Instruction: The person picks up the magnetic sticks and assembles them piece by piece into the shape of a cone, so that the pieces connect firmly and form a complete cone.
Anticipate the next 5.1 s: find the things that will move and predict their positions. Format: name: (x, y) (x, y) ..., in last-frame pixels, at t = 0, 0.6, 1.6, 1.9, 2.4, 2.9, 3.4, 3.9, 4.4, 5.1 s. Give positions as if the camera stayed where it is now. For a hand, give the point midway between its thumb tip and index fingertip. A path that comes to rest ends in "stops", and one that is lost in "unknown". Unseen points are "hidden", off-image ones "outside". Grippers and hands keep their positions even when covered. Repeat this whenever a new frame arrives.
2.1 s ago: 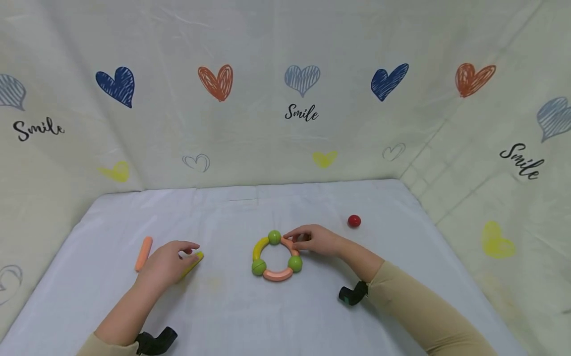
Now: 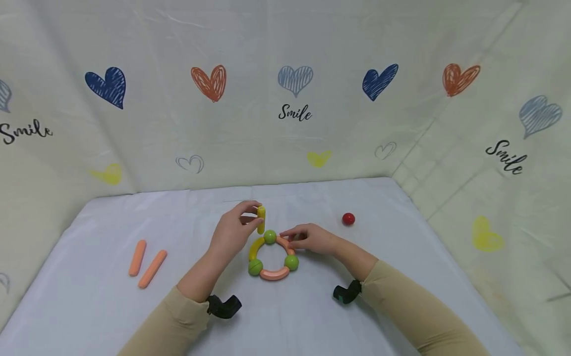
peach straight magnetic stick: (153, 269) (153, 269) (153, 269) (153, 269) (153, 269) (156, 264) (164, 256) (198, 254) (245, 247) (256, 252)
left hand: (269, 214) (280, 217) (235, 220) (201, 235) (160, 252) (168, 253) (180, 247) (209, 244) (252, 241) (264, 247)

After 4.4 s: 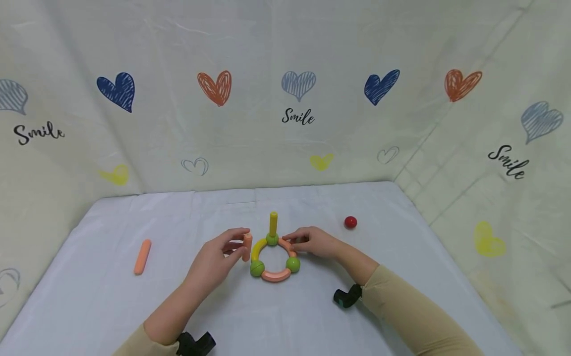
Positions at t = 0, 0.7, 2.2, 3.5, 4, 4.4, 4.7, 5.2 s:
peach straight magnetic stick: (247, 247) (258, 252) (258, 253) (252, 238) (252, 233) stops
left hand: (255, 242) (266, 248) (264, 272) (255, 254) (254, 249) (245, 249) (217, 242) (162, 240)

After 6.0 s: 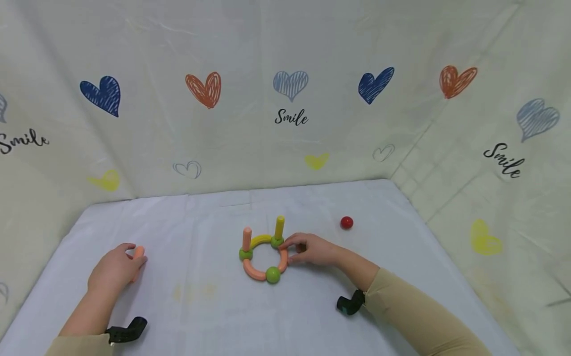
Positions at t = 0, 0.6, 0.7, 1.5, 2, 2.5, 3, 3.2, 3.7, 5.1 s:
peach straight magnetic stick: (137, 263) (141, 254) (145, 251) (192, 241) (239, 247) (271, 256) stops
left hand: (143, 251) (148, 248) (152, 245) (200, 233) (248, 243) (280, 251) (281, 252) (276, 249) (248, 248) (251, 254)

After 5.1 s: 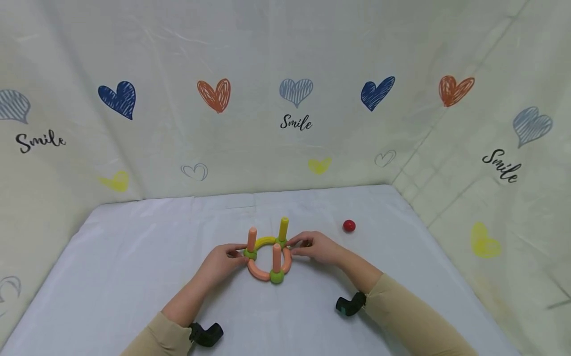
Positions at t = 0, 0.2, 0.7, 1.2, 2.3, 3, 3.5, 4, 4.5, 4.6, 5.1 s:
red magnetic ball: (349, 225) (349, 225) (349, 225) (349, 225) (335, 218) (295, 210) (285, 212) (286, 214) (286, 213) (286, 213) (282, 216)
left hand: (255, 255) (255, 254) (255, 254) (254, 254) (255, 254) (255, 255) (254, 255) (255, 255) (251, 247) (252, 243) (261, 238)
right hand: (297, 251) (302, 245) (338, 227) (354, 223) (341, 220) (301, 212) (291, 215) (291, 215) (291, 216) (290, 216) (287, 219)

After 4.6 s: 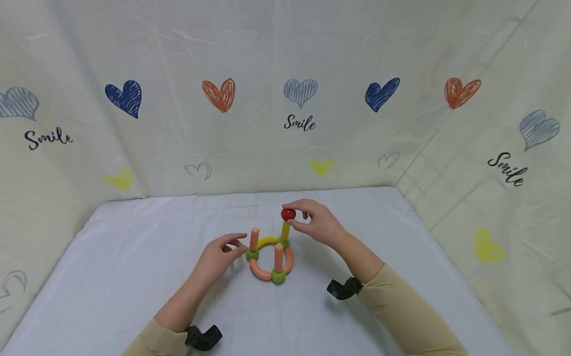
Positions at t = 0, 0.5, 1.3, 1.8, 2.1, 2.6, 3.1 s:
red magnetic ball: (288, 214) (284, 216) (269, 223) stops
left hand: (254, 243) (263, 238) (269, 237) (269, 238) (268, 231) (276, 220) (275, 221)
right hand: (293, 216) (289, 219) (274, 225) (274, 225) (282, 224) (293, 245) (285, 259)

